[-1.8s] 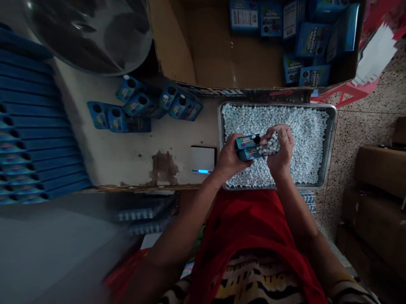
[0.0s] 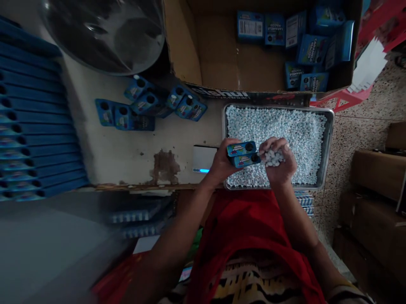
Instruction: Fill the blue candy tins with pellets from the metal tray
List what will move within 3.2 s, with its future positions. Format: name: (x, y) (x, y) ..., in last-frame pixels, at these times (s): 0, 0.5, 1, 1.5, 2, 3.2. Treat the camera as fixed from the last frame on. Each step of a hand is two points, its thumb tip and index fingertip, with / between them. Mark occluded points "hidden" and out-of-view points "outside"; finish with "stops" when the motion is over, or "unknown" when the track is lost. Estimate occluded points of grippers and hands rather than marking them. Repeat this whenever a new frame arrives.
left hand: (248, 165)/(239, 144) (247, 168)/(247, 149) (253, 157)/(244, 137) (253, 161)/(241, 135) (242, 158)/(234, 140) (236, 167)/(237, 148)
right hand: (283, 144)/(274, 152) (274, 134)/(266, 143) (286, 151)/(264, 154) (254, 158)/(259, 146) (280, 140)/(278, 143) (273, 117)/(268, 141)

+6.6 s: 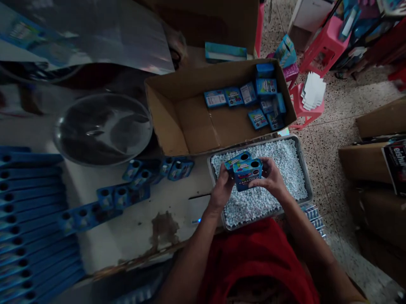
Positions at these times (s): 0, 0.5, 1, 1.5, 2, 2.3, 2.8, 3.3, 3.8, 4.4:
pair of blue candy tins: (246, 170) (230, 196) (207, 197) (228, 189) (235, 187) (240, 190) (238, 184) (230, 187) (238, 186) (231, 180)
left hand: (232, 175)/(234, 166) (238, 199)/(225, 192) (219, 200)/(200, 195) (235, 195)/(220, 185) (245, 193)/(231, 181) (248, 197)/(237, 182) (242, 189)/(234, 176) (233, 194)/(224, 180) (245, 194)/(234, 178) (241, 188)/(228, 170)
right hand: (247, 188)/(257, 164) (244, 198)/(251, 189) (220, 179)/(217, 174) (243, 176)/(247, 173) (256, 171)/(247, 178) (250, 173)/(246, 179) (257, 195)/(255, 183) (249, 170)/(251, 166) (249, 168)/(246, 173) (268, 174)/(262, 168)

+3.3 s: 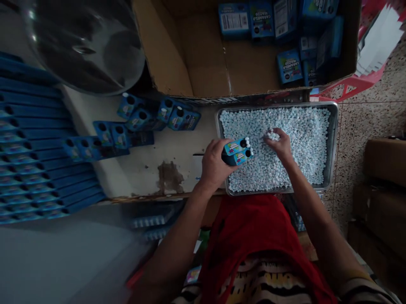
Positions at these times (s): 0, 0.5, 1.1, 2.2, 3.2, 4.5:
pair of blue candy tins: (238, 152) (242, 154) (232, 145) (237, 155) (235, 146) (234, 161)
left hand: (240, 161)/(233, 142) (254, 164)/(245, 142) (252, 156)/(239, 131) (244, 164)/(232, 146) (251, 154)/(237, 137) (247, 172)/(239, 151)
right hand: (263, 138)/(266, 134) (270, 130)/(263, 138) (292, 147)/(284, 137) (270, 136)/(264, 146) (281, 154)/(278, 146) (253, 138)/(253, 154)

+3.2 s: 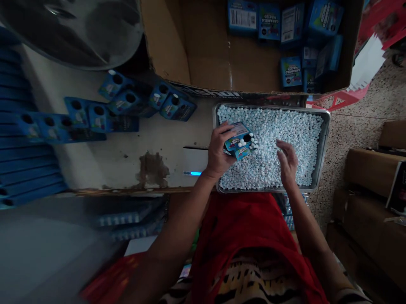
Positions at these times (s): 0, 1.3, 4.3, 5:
pair of blue candy tins: (239, 141) (240, 158) (118, 132) (126, 137)
blue candy tin: (330, 56) (330, 56) hidden (219, 135)
left hand: (248, 152)/(236, 134) (242, 170)/(236, 148) (180, 141)/(135, 111) (225, 141)/(226, 118)
right hand: (278, 155)/(275, 147) (256, 135)/(253, 152) unknown

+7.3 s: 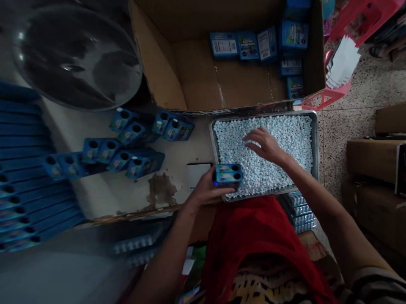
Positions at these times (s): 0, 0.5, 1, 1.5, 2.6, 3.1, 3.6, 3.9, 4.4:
blue candy tin: (237, 174) (231, 171) (261, 161) (256, 161) (247, 158) (242, 162) (247, 166) (244, 161) (243, 169)
blue candy tin: (241, 166) (229, 162) (262, 152) (254, 152) (243, 148) (237, 154) (244, 159) (240, 152) (241, 159)
right hand: (241, 147)/(239, 147) (270, 146)/(265, 143) (275, 146)/(270, 140) (292, 145)/(285, 149) (262, 176)/(262, 160) (260, 140)/(262, 140) (264, 133)/(252, 143) (267, 156)/(251, 156) (253, 138)/(259, 130)

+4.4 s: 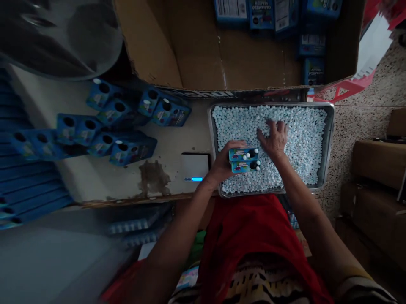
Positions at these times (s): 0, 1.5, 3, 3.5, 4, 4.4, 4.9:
blue candy tin: (245, 166) (249, 164) (235, 159) (193, 139) (145, 117) hidden hidden
blue candy tin: (244, 155) (246, 153) (230, 146) (181, 130) (125, 112) hidden hidden
blue candy tin: (231, 9) (231, 9) (231, 9) (231, 9) (231, 9) (231, 9) (235, 36)
blue candy tin: (324, 7) (324, 7) (324, 7) (324, 7) (324, 7) (310, 16) (280, 36)
left hand: (250, 168)/(242, 147) (250, 169)/(242, 146) (239, 162)/(229, 141) unknown
right hand: (259, 130)/(266, 122) (257, 167)/(261, 148) (265, 155)/(267, 156) (271, 152)/(273, 151) (329, 40)/(331, 15) (308, 46)/outside (283, 56)/(287, 41)

